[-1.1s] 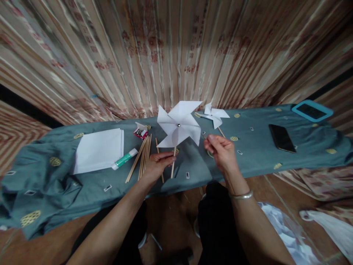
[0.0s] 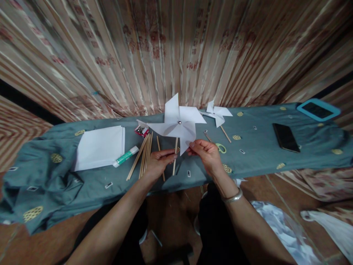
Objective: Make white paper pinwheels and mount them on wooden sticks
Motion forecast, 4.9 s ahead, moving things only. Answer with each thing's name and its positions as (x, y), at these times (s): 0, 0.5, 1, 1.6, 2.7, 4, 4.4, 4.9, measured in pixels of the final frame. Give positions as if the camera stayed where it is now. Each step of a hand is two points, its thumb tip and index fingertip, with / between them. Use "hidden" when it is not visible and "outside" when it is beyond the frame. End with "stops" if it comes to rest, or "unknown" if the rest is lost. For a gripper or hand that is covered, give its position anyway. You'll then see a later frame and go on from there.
right hand: (189, 144)/(190, 147) (174, 155)/(175, 160) (200, 137)/(200, 135) (190, 143)/(188, 141) (198, 141)/(197, 135) (187, 149)/(179, 159) (205, 136)/(206, 131) (196, 141)/(195, 138)

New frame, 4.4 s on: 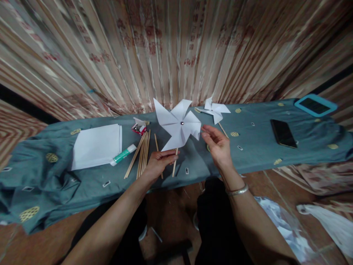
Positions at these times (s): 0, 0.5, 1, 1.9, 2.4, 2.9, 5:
white paper pinwheel on a wooden stick: (181, 127) (178, 125) (180, 126) (189, 108) (218, 98) (213, 111) (214, 113)
left hand: (180, 156)/(179, 152) (178, 155)/(177, 150) (179, 155)/(179, 151) (182, 144)/(180, 138) (178, 148)/(177, 142) (177, 151)/(176, 145) unknown
right hand: (202, 133)/(203, 127) (193, 138)/(193, 136) (178, 146)/(180, 150) (188, 146)/(189, 150) (223, 129)/(223, 132) (222, 134)/(224, 136) (104, 159)/(107, 157)

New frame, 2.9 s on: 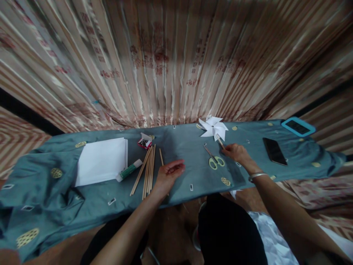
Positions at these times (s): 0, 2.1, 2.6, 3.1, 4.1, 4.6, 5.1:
square sheet of white paper: hidden (103, 164) (96, 164) (137, 154) (189, 170) (184, 166) (183, 165)
right hand: (222, 150)/(224, 152) (109, 174)/(112, 171) (104, 166)/(110, 168) (150, 156)/(155, 155) (193, 187)/(187, 181) (196, 168)/(195, 160) (188, 163)/(186, 154)

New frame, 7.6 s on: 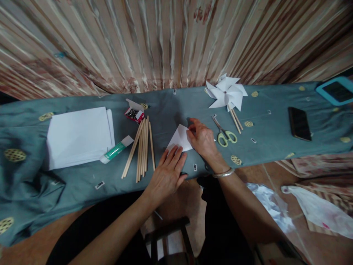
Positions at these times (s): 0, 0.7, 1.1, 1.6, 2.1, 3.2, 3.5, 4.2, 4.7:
left hand: (185, 174)/(186, 155) (186, 176)/(186, 156) (187, 176)/(186, 156) (181, 179)/(180, 161) (172, 176)/(174, 163) (171, 172)/(173, 163) (167, 173)/(167, 165) (166, 172)/(167, 164) (163, 166)/(168, 148)
right hand: (189, 131)/(188, 119) (189, 130)/(189, 119) (185, 147)/(189, 129) (211, 139)/(219, 124) (212, 140)/(219, 125) (182, 151)/(190, 133) (210, 144)/(215, 128) (211, 140)/(215, 125) (195, 147)/(198, 132)

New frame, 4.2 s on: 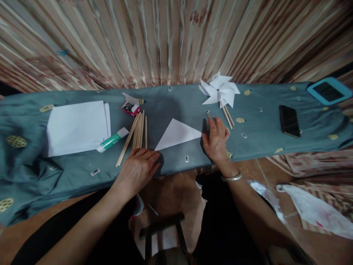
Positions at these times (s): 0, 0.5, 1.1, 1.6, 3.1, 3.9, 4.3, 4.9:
square sheet of white paper: (177, 135) (176, 134) (183, 128) (177, 135) (178, 148) (175, 144) (177, 144) (176, 141)
left hand: (158, 162)/(160, 155) (156, 157)/(160, 140) (168, 151)/(176, 131) (177, 148)/(183, 147) (167, 164)/(173, 161) (162, 158)/(165, 139) (162, 155)/(165, 147) (171, 161)/(179, 147)
right hand: (203, 134)/(207, 120) (187, 140)/(190, 125) (197, 136)/(196, 126) (183, 155)/(178, 148) (192, 161)/(186, 160) (186, 141)/(184, 136) (189, 150)/(189, 152) (186, 141)/(185, 141)

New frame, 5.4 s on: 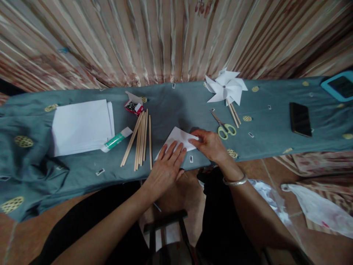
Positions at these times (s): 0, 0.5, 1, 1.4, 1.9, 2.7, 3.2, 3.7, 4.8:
square sheet of white paper: (180, 141) (180, 141) (179, 140) (180, 140) (179, 140) (180, 143) (180, 145) (175, 148) (180, 136)
left hand: (182, 168)/(186, 150) (182, 169)/(185, 150) (182, 169)/(185, 150) (183, 169)/(183, 149) (183, 169)/(184, 150) (165, 177)/(171, 160) (154, 188)/(160, 170) (155, 172)/(157, 154) (166, 143)/(165, 141)
right hand: (190, 140)/(188, 136) (190, 139)/(188, 137) (190, 139)/(188, 137) (190, 140)/(189, 135) (187, 145)/(191, 130) (209, 143)/(212, 130) (210, 143)/(213, 131) (188, 145)/(188, 139) (198, 137)/(193, 131)

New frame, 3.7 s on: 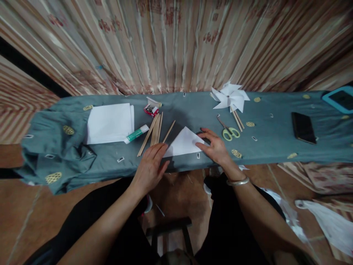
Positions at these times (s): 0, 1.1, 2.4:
square sheet of white paper: (185, 143) (190, 131) (175, 115)
green-handled scissors: (227, 130) (227, 130) (219, 137)
left hand: (167, 160)/(170, 145) (178, 136)/(176, 136) (165, 122)/(161, 120)
right hand: (196, 142)/(196, 137) (205, 131)/(201, 128) (222, 142)/(222, 136)

